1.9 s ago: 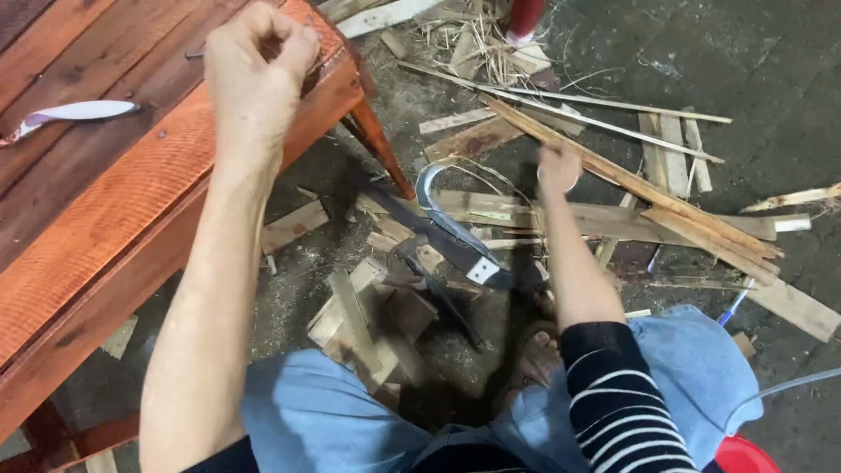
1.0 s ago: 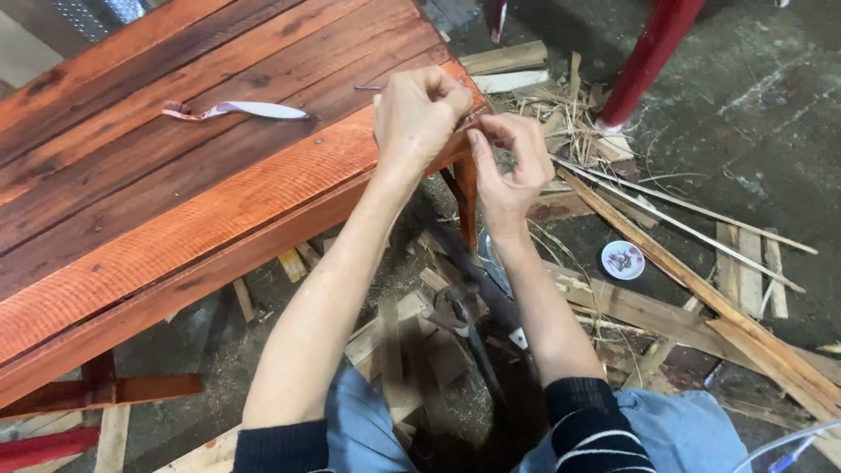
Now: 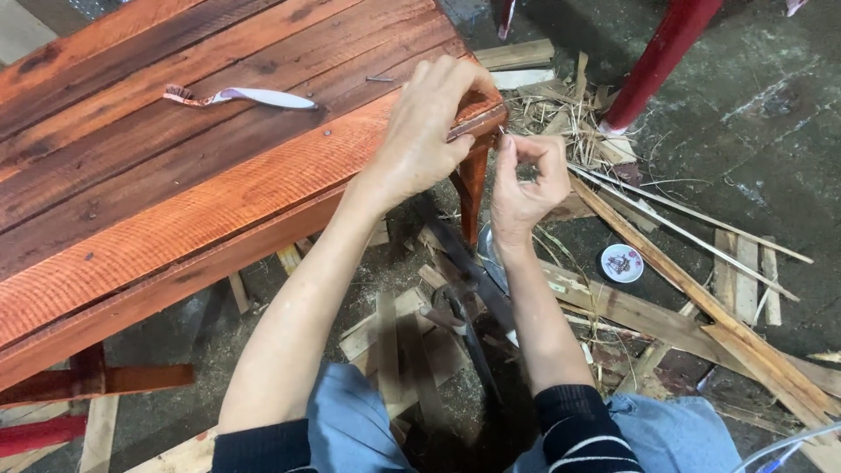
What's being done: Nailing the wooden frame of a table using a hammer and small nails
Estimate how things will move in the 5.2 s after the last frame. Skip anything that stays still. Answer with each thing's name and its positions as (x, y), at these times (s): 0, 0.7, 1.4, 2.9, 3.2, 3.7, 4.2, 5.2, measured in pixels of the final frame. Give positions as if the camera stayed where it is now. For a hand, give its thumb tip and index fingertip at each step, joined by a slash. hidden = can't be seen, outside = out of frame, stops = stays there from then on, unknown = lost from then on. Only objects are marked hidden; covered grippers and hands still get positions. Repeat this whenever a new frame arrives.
claw hammer: (469, 335) (469, 335) (469, 335) (460, 324) (465, 318) (541, 247) (529, 244) (545, 250)
left hand: (461, 132)/(488, 104) (473, 125)/(479, 111) (497, 111)/(492, 121) unknown
right hand: (510, 135)/(508, 148) (509, 133)/(510, 148) (510, 130)/(510, 145) (465, 333)/(472, 327) (462, 327)/(475, 314) (578, 247)/(529, 226) (531, 225)/(513, 225) (529, 229)/(517, 228)

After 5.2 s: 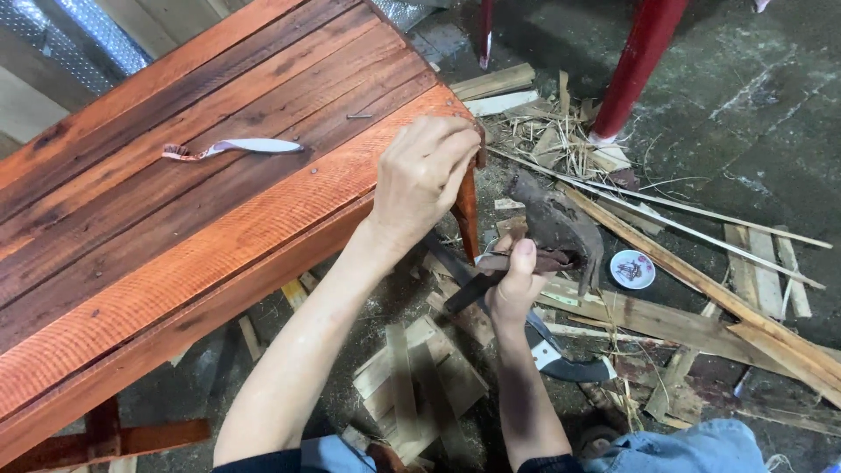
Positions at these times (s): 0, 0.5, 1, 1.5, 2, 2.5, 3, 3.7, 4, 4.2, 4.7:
claw hammer: (536, 260) (540, 263) (540, 264) (528, 252) (519, 243) (523, 242) (504, 230) (516, 240) (512, 253) (510, 252) (528, 257)
left hand: (474, 145)/(475, 145) (453, 141)/(461, 122) (478, 142)/(478, 156) (471, 141)/(470, 153) (469, 141)/(466, 156) (472, 142)/(469, 156) (468, 136)/(469, 150) (453, 157)/(476, 154) (448, 159)/(482, 106) (453, 153)/(484, 124) (451, 149)/(478, 138)
right hand: (525, 243)/(514, 244) (525, 251)/(514, 252) (528, 246)/(498, 259) (520, 225)/(499, 235) (511, 220)/(506, 222) (513, 211)/(481, 223) (493, 211)/(498, 212) (500, 201)/(505, 216) (502, 232)/(536, 225) (498, 232)/(515, 227) (501, 230)/(524, 230)

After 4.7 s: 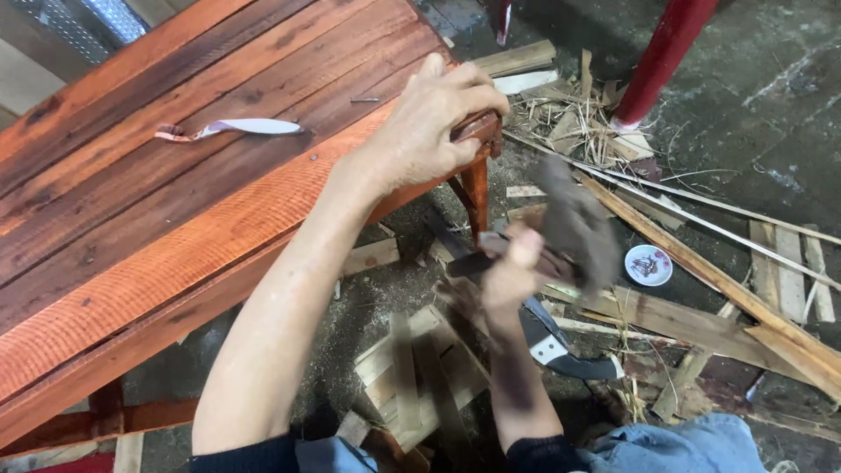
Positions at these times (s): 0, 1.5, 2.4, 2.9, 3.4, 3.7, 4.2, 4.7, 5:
claw hammer: (545, 254) (531, 235) (530, 240) (530, 248) (545, 258) (548, 244) (536, 269) (523, 259) (526, 243)
left hand: (469, 134)/(500, 123) (474, 145)/(504, 134) (472, 136)/(515, 109) (464, 136)/(498, 113) (465, 137)/(499, 113) (463, 139)/(504, 106) (464, 136)/(507, 101) (480, 119)/(503, 94) (479, 118)/(502, 101)
right hand: (518, 225)/(543, 225) (510, 216)/(510, 221) (505, 230)/(492, 227) (518, 233)/(494, 235) (530, 235)/(511, 228) (531, 228)/(515, 228) (519, 256)/(510, 256) (501, 244)/(476, 251) (514, 226)/(507, 223)

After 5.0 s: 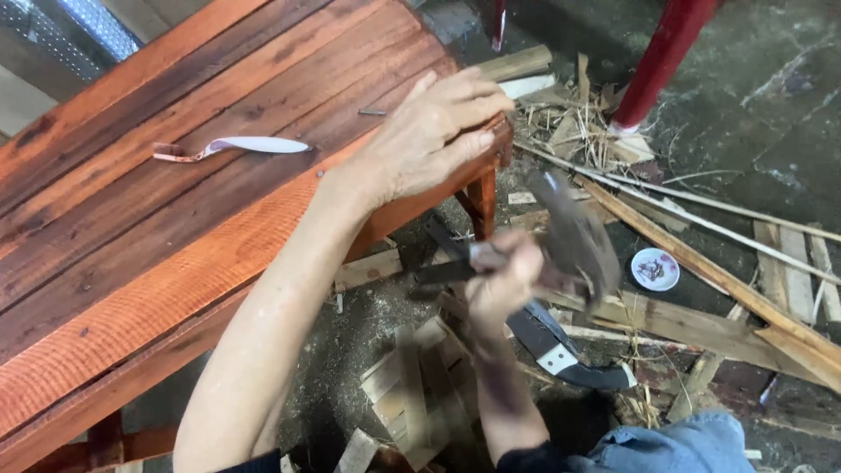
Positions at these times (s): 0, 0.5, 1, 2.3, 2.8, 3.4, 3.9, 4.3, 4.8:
claw hammer: (541, 260) (556, 290) (531, 227) (540, 248) (525, 243) (582, 250) (537, 281) (528, 291) (534, 316)
left hand: (494, 137)/(516, 117) (497, 138)/(515, 119) (493, 128)/(517, 111) (486, 97)/(513, 110) (484, 97)/(514, 112) (445, 133)/(462, 99) (417, 204)/(420, 171) (418, 207)/(414, 171) (401, 213)/(392, 182)
right hand: (528, 242)/(520, 239) (546, 283)/(519, 282) (517, 216)/(516, 218) (530, 243)/(513, 236) (508, 225)/(494, 226) (574, 233)/(579, 241) (530, 278)/(554, 279) (522, 289)/(542, 282) (496, 141)/(495, 98)

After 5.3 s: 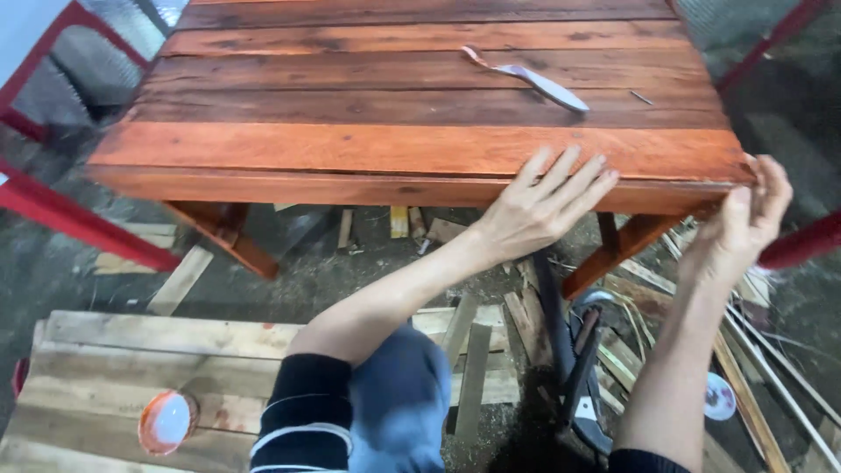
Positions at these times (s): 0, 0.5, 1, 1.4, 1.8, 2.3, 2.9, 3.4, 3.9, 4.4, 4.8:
small white floral bowl of nails: (715, 395) (715, 395) (715, 395) (715, 395) (715, 395) (715, 395) (715, 393) (693, 333) (692, 334) (684, 337) (683, 335)
left hand: (582, 195)/(610, 173) (438, 209)/(409, 164) (427, 209)/(410, 164) (508, 220)/(489, 158) (747, 195)/(770, 160) (784, 149)/(785, 124) (753, 123)/(767, 124) (753, 126)/(765, 130) (722, 307)/(712, 300) (698, 329)/(681, 326) (663, 322)/(653, 328)
right hand: (738, 186)/(751, 163) (750, 184)/(742, 175) (791, 207)/(770, 175) (758, 260)/(750, 250) (704, 290)/(705, 279) (715, 399)/(725, 412) (719, 410)/(730, 431) (706, 356)/(705, 349) (718, 322)/(700, 314) (708, 322)/(692, 335) (709, 321)/(691, 326)

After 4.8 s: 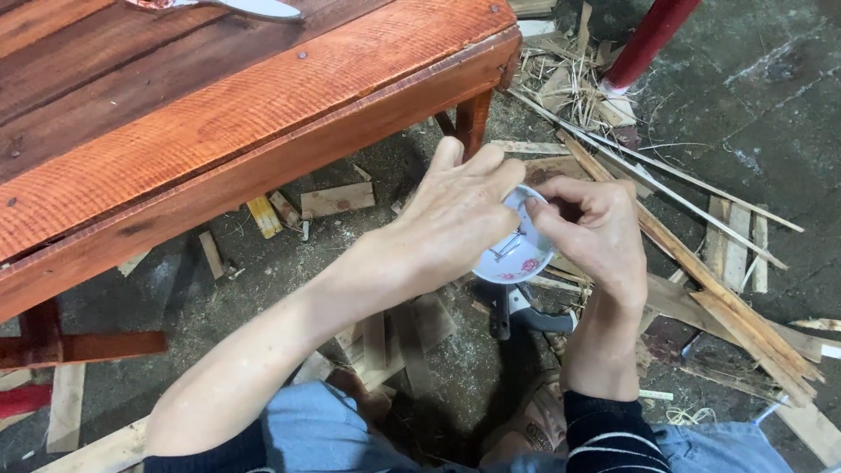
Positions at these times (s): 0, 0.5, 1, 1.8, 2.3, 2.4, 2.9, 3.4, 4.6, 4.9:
small white floral bowl of nails: (511, 236) (518, 238) (518, 237) (508, 235) (520, 220) (519, 222) (515, 232) (506, 236) (515, 227) (513, 230)
left hand: (496, 226)/(491, 237) (483, 217)/(479, 227) (481, 201)/(483, 220) (477, 232)/(495, 239) (469, 199)/(489, 209) (478, 204)/(495, 215) (514, 199)/(509, 211) (505, 210)/(505, 209) (500, 216)/(519, 223) (497, 220)/(525, 216)
right hand: (534, 204)/(522, 217) (540, 204)/(532, 220) (542, 203)/(533, 219) (528, 205)/(517, 205) (540, 194)/(533, 200) (540, 196)/(531, 201) (535, 202)/(529, 207) (523, 207)/(522, 222) (533, 200)/(528, 212) (534, 202)/(527, 214)

